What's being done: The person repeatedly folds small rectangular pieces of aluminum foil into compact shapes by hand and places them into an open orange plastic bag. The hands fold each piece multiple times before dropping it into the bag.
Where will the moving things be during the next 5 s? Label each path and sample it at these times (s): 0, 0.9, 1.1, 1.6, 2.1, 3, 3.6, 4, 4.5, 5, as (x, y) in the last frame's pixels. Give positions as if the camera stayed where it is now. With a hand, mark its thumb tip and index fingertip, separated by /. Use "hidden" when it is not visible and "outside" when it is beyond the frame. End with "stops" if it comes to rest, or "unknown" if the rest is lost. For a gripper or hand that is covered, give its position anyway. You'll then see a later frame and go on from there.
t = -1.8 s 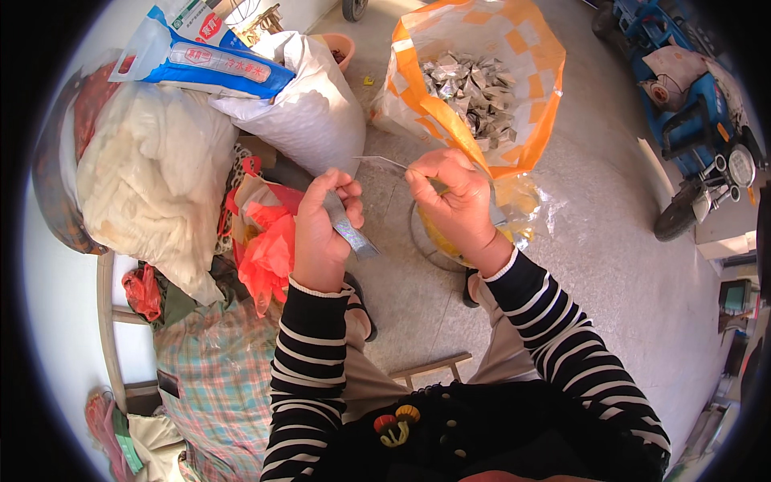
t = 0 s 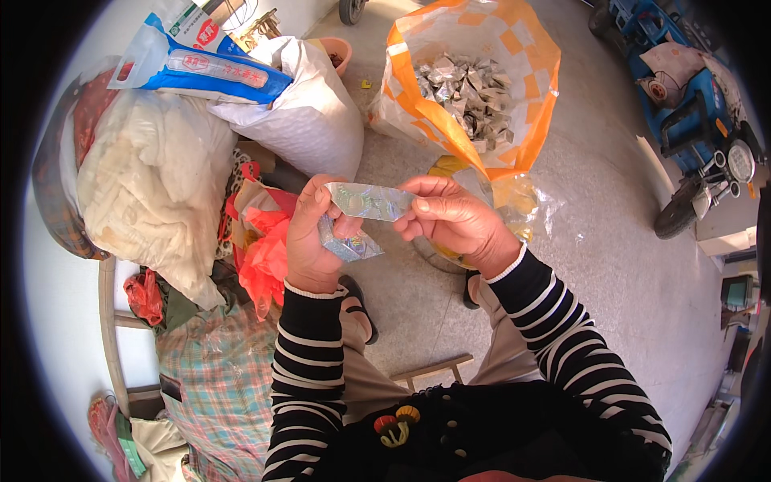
stack of silver foil sheets: (349, 243) (355, 240) (351, 235) (346, 225) (345, 225) (356, 245) (349, 258) (352, 247) (355, 247) (358, 238)
silver foil piece: (369, 201) (386, 180) (586, 126) hidden hidden hidden hidden hidden hidden hidden
silver foil piece: hidden hidden hidden hidden (357, 191) (386, 199) (401, 251) (377, 200) (369, 197) hidden
left hand: (318, 192)/(331, 201) (330, 182)/(346, 191) (335, 189)/(342, 171) (335, 190)/(333, 173) (316, 185)/(319, 173) (374, 200)/(377, 197) (354, 232)/(368, 222) (328, 197)/(343, 198) (321, 186)/(338, 199) (337, 195)/(344, 170)
right hand: (417, 197)/(398, 200) (420, 191)/(425, 191) (517, 167)/(553, 150) (373, 249)/(368, 229) (388, 196)/(385, 193) (404, 188)/(391, 197) (400, 228)/(384, 229) (424, 188)/(404, 191) (398, 194)/(400, 201) (456, 136)/(467, 122)

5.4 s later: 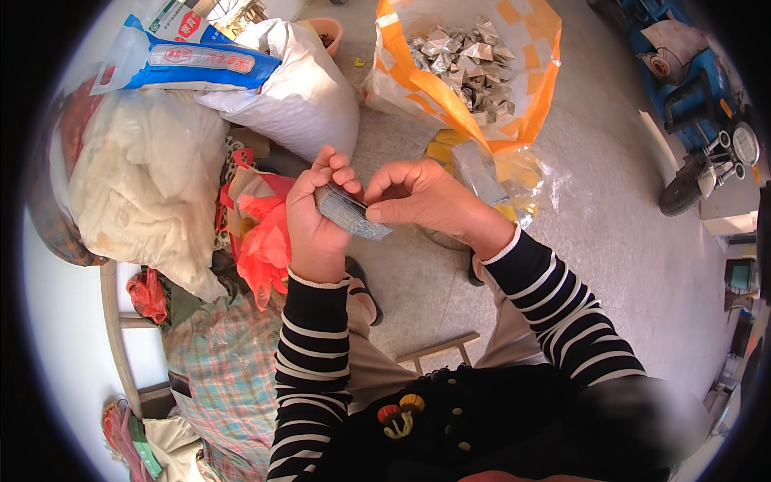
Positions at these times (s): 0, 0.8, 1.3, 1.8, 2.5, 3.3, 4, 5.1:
stack of silver foil sheets: (349, 213) (349, 222) (354, 228) (346, 233) (353, 230) (348, 215) (357, 208) (350, 219)
silver foil piece: hidden (367, 163) (389, 180) (401, 216) (377, 177) (592, 14) hidden hidden
left hand: (325, 172)/(327, 149) (358, 169)/(360, 169) (372, 181)/(373, 179) (354, 185)/(368, 171) (330, 179)/(343, 181) (325, 164)/(332, 154) (330, 168)/(330, 151) (359, 166)/(361, 163)
right hand: (372, 214)/(369, 203) (387, 171)/(390, 161) (405, 161)/(389, 172) (400, 199)/(388, 188) (420, 167)/(410, 174) (550, 80)/(584, 61) (378, 204)/(370, 197) (393, 156)/(391, 153)

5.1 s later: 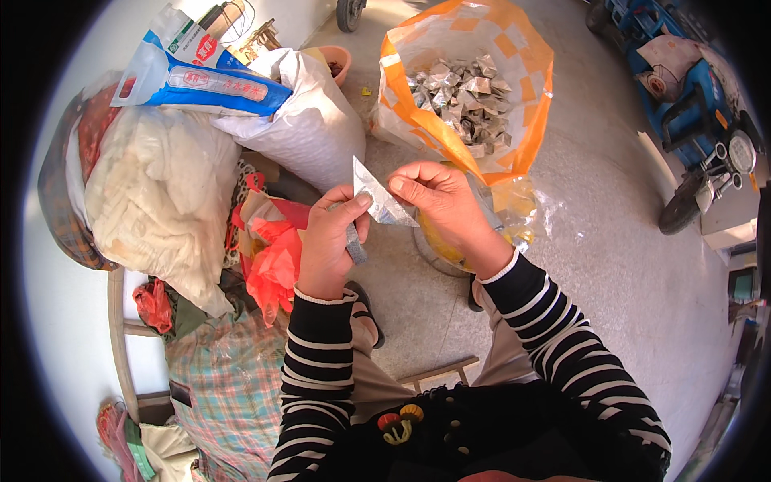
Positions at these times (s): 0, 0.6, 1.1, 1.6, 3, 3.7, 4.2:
stack of silver foil sheets: (354, 246) (358, 248) (353, 251) (361, 254) (355, 266) (382, 354) (393, 355)
left hand: (364, 197)/(365, 195) (372, 202)/(373, 198) (323, 200)/(339, 207) (330, 194)/(344, 206) (334, 213)/(344, 213) (370, 313)/(377, 315) (384, 316)/(392, 318)
right hand: (394, 190)/(392, 187) (397, 207)/(392, 201) (418, 196)/(393, 204) (412, 192)/(406, 198) (579, 345)/(578, 340) (545, 450)/(541, 445) (556, 461)/(552, 457)

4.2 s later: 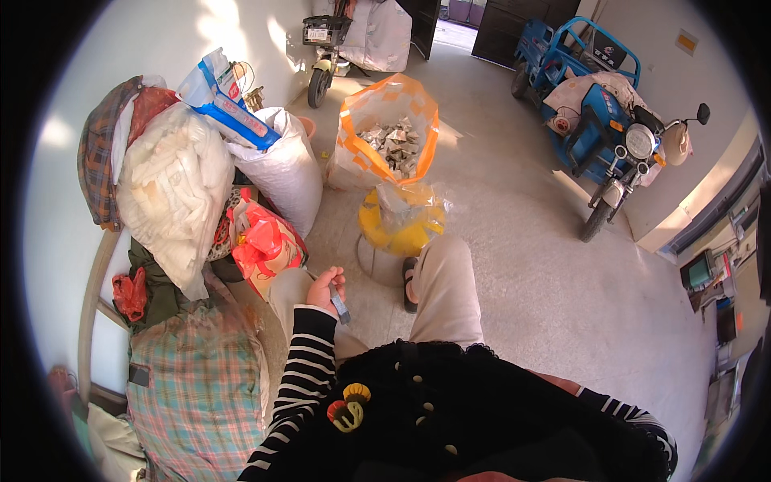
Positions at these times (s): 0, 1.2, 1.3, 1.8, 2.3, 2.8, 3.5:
stack of silver foil sheets: (340, 305) (330, 293) (325, 284) (321, 226) (320, 199) (317, 202) (317, 190)
silver foil piece: hidden hidden hidden hidden (325, 184) (327, 174) (340, 189)
left hand: (333, 268)/(338, 272) (313, 256)/(319, 252) (310, 249)/(314, 241) (314, 200)/(313, 190) (307, 176)/(308, 167) (324, 177)/(326, 178) (334, 187)/(335, 187)
right hand: (508, 392)/(503, 390) (457, 368)/(451, 365) (460, 348)/(454, 345) (342, 232)/(339, 221) (334, 189)/(331, 185) (342, 179)/(340, 171) (346, 183)/(342, 184)

